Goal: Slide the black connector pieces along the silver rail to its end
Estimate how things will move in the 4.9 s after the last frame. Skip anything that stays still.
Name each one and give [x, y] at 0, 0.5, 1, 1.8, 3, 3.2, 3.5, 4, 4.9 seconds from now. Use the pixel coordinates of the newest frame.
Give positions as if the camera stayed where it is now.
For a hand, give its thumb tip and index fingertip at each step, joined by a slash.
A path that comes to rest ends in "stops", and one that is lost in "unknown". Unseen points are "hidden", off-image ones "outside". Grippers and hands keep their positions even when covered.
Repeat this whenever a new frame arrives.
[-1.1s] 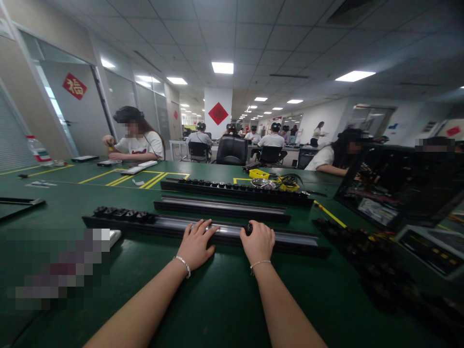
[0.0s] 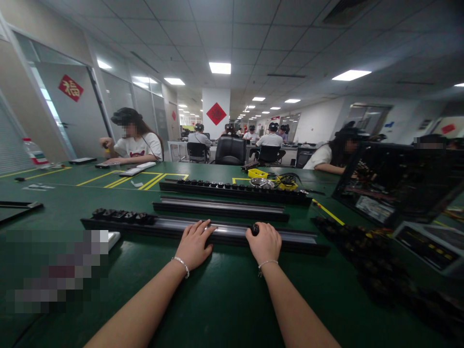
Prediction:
black connector piece: [255, 229] [258, 229] [259, 229] [263, 229] [267, 229] [269, 230] [271, 229] [274, 230] [282, 229]
right hand: [252, 230]/[255, 225] [255, 229]/[259, 223] [256, 230]/[260, 222] [261, 231]/[263, 221] [265, 231]/[267, 222] [267, 231]/[269, 221] [269, 231]/[272, 221] [272, 231]/[275, 222] [280, 232]/[284, 222]

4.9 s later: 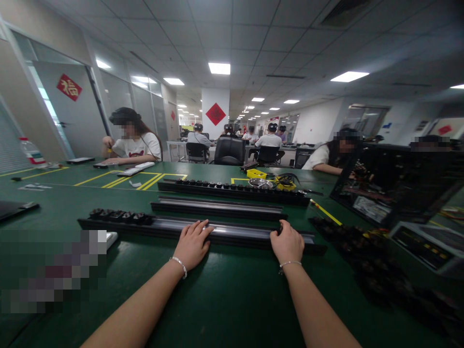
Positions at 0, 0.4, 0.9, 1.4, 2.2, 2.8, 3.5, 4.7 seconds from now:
left hand: [207, 241]/[214, 229] [207, 238]/[212, 233] [203, 237]/[208, 234] stops

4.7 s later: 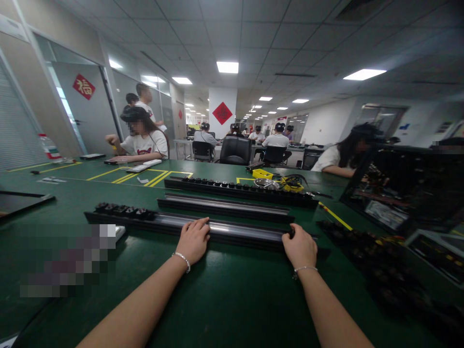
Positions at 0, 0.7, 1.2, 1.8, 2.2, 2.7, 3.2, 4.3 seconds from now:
black connector piece: [291, 232] [294, 233] [294, 233] [294, 232] [295, 232] [298, 233] [300, 233] [304, 235]
right hand: [289, 234]/[291, 225] [291, 234]/[293, 225] [291, 234]/[293, 226] [291, 233]/[292, 226] [292, 233]/[294, 226] [294, 234]/[298, 228] [296, 234]/[299, 228] [299, 234]/[304, 228]

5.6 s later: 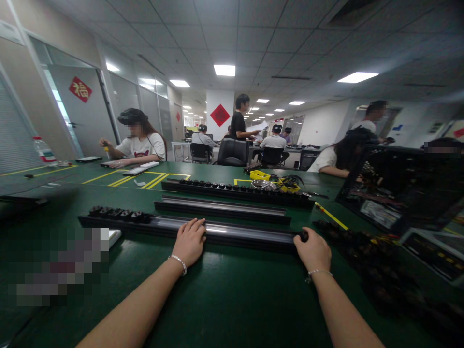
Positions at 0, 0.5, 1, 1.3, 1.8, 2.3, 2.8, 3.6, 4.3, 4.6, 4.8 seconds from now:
black connector piece: [304, 236] [308, 236] [312, 236] [314, 236] [317, 237] [333, 239] [315, 229] hidden hidden hidden hidden
right hand: [299, 235]/[303, 230] [301, 235]/[306, 229] [306, 236]/[311, 229] [306, 236]/[313, 231] [309, 236]/[314, 231] [324, 238]/[331, 237] [309, 229]/[314, 224] [332, 227]/[332, 220] [294, 237]/[290, 230] [292, 236]/[290, 230] [298, 236]/[298, 230]

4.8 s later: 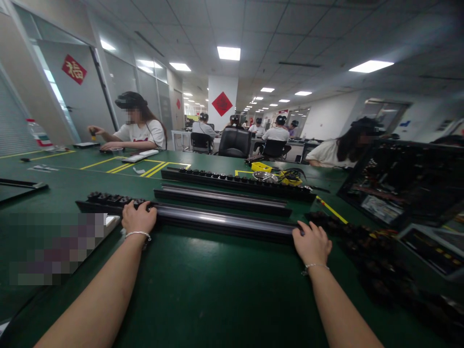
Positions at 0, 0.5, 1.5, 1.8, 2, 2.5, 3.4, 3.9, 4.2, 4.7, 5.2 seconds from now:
black connector piece: [144, 206] [144, 205] [149, 204] [150, 204] [151, 204] [153, 204] [158, 205] [160, 206] [161, 206] stops
left hand: [153, 207]/[149, 203] [153, 205]/[153, 203] [157, 206]/[159, 203] stops

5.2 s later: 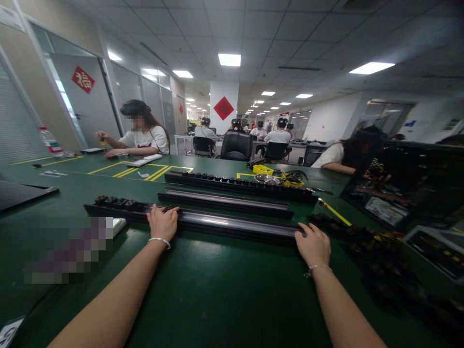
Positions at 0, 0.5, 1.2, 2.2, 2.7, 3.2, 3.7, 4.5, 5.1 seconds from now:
black connector piece: [167, 209] [168, 209] [169, 208] [170, 209] [171, 210] [173, 210] [173, 210] stops
left hand: [174, 212]/[177, 208] [174, 212]/[178, 209] [175, 212]/[178, 209] [176, 212]/[180, 210] [178, 213]/[181, 210] [179, 213]/[182, 210] [179, 213]/[183, 210] stops

